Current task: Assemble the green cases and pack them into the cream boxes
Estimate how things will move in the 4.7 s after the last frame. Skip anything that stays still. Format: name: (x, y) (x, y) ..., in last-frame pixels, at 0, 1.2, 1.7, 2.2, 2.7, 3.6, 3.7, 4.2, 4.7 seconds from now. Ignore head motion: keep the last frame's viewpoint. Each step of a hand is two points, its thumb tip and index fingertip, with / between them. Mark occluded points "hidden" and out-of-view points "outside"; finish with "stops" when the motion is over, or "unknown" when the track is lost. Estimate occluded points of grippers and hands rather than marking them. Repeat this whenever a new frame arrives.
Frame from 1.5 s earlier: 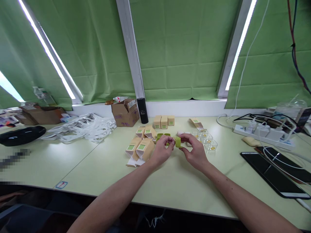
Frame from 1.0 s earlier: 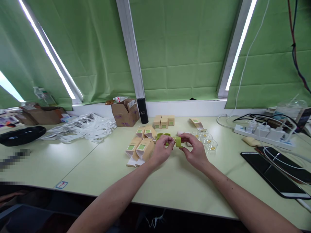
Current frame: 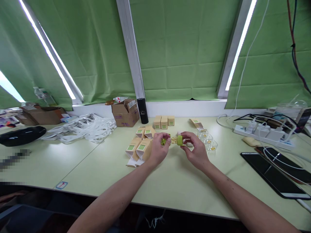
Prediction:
green case lid: (179, 140) (177, 140) (178, 140) (178, 140) (178, 140) (177, 142) (177, 142) (179, 144) (173, 135)
left hand: (169, 139)/(170, 139) (176, 145)/(177, 136) (176, 145)/(177, 135) (176, 145)/(177, 135) (176, 145)/(177, 135) (173, 137)/(172, 147) (170, 137)/(172, 145) (177, 148)/(182, 140) (174, 138)/(174, 133)
right hand: (183, 145)/(181, 136) (183, 146)/(175, 141) (183, 146)/(176, 143) (183, 145)/(176, 143) (183, 146)/(176, 143) (181, 146)/(177, 137) (180, 146)/(178, 137) (181, 144)/(178, 139) (192, 140)/(189, 134)

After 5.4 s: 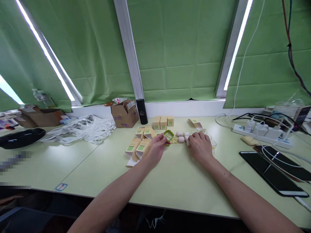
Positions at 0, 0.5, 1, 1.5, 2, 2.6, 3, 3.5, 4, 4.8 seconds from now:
green case lid: (169, 135) (167, 135) (168, 135) (170, 136) (173, 138) (174, 140) stops
white rounded insert: (189, 142) (182, 138) (183, 137) (183, 139) (182, 137) (180, 140) stops
left hand: (168, 137)/(170, 136) (167, 136)/(168, 136) (167, 137)/(169, 138) (170, 138)/(172, 134) (176, 140)/(172, 135) (176, 141)/(174, 136) (177, 142)/(174, 137) (176, 141)/(175, 137) (179, 143)/(176, 141) (180, 145)/(178, 135)
right hand: (195, 144)/(191, 143) (184, 137)/(182, 136) (185, 139)/(183, 136) (184, 141)/(182, 136) (183, 139)/(182, 135) (179, 140)/(179, 138) stops

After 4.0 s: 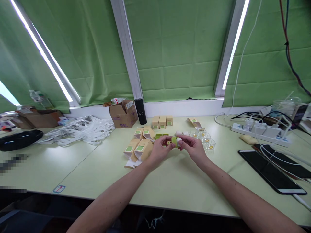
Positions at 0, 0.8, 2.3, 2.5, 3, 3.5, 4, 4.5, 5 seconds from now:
left hand: (177, 143)/(174, 140) (179, 145)/(176, 135) (178, 142)/(177, 135) (179, 142)/(176, 136) (179, 144)/(177, 134) (178, 142)/(177, 136) (177, 147)/(177, 135) (176, 143)/(176, 135) (175, 142)/(180, 145)
right hand: (178, 140)/(177, 138) (178, 140)/(177, 138) (180, 145)/(174, 138) (181, 145)/(174, 139) (178, 146)/(173, 137) (179, 145)/(172, 137) (177, 145)/(177, 134) (179, 144)/(180, 134) (176, 147)/(178, 135)

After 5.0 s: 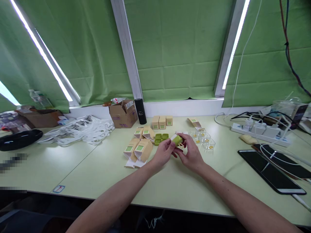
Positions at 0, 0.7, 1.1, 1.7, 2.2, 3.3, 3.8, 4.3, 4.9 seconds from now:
green case lid: (177, 140) (176, 140) (175, 139) (166, 134) (163, 132) (161, 132) (162, 133) (164, 133) (168, 136)
white rounded insert: (174, 137) hidden hidden (170, 135) (167, 134) (164, 132) (165, 133) (167, 134) (172, 138)
clear plastic case: (210, 146) (210, 146) (210, 146) (189, 146) (176, 147) (178, 139) (179, 140) (175, 146) (177, 143)
left hand: (175, 142)/(180, 145) (176, 145)/(176, 135) (178, 144)/(179, 138) (167, 136)/(169, 136) (164, 135)/(166, 135) (161, 133)/(162, 133) (162, 134)/(164, 134) (165, 136)/(165, 133) (170, 140)/(169, 131)
right hand: (176, 147)/(177, 135) (176, 144)/(176, 137) (178, 141)/(177, 139) unknown

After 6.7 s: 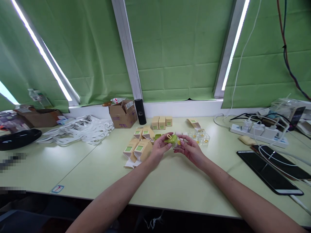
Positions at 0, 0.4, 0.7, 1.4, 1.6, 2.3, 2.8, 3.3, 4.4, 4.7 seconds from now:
green case lid: (173, 139) (176, 139) (176, 138) (175, 138) (175, 139) (181, 135) (181, 134) (172, 140) (176, 151) (176, 151)
small gold ring fitting: (170, 136) (174, 133) (174, 133) (173, 133) (173, 134) (177, 132) (177, 132) (168, 138) (176, 149) (177, 148)
white rounded insert: (177, 142) (177, 140) (177, 141) (177, 141) (178, 141) (184, 138) (184, 138) (176, 141) hidden hidden
clear plastic case: (177, 142) (177, 141) (177, 142) (177, 141) (177, 141) (184, 138) (184, 138) (176, 142) (176, 156) (176, 156)
left hand: (173, 144)/(172, 134) (173, 143)/(170, 133) (175, 143)/(171, 134) (175, 142)/(171, 137) (176, 142)/(171, 138) (172, 143)/(175, 137) (173, 140)/(172, 139) (176, 142)/(171, 135) (178, 158)/(177, 146) (179, 157)/(178, 146)
right hand: (181, 141)/(178, 138) (182, 141)/(180, 136) (180, 142)/(180, 133) (176, 146)/(176, 134) (174, 149)/(176, 134) (187, 134)/(184, 134) (187, 135)/(186, 134) (175, 148)/(179, 134) (197, 129)/(193, 128) (193, 127)/(193, 130)

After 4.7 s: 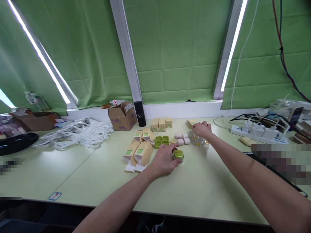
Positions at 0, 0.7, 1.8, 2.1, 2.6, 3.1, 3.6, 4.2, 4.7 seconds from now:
cream box with green label: (193, 124) (187, 112) (173, 134) (177, 136) (180, 148) (185, 150) (177, 138) stops
left hand: (181, 161)/(180, 149) (171, 143)/(171, 138) (172, 143)/(165, 130) (175, 148)/(167, 131) (175, 152)/(175, 146) (176, 154)/(177, 142) (174, 146)/(164, 133) (172, 144)/(170, 136) (175, 146)/(173, 138)
right hand: (194, 129)/(194, 132) (191, 124)/(187, 121) (184, 147)/(185, 134) (182, 147)/(181, 135) (191, 148)/(184, 144) (189, 151)/(186, 140) (184, 150)/(184, 137) (184, 146)/(179, 138) (184, 147)/(180, 136)

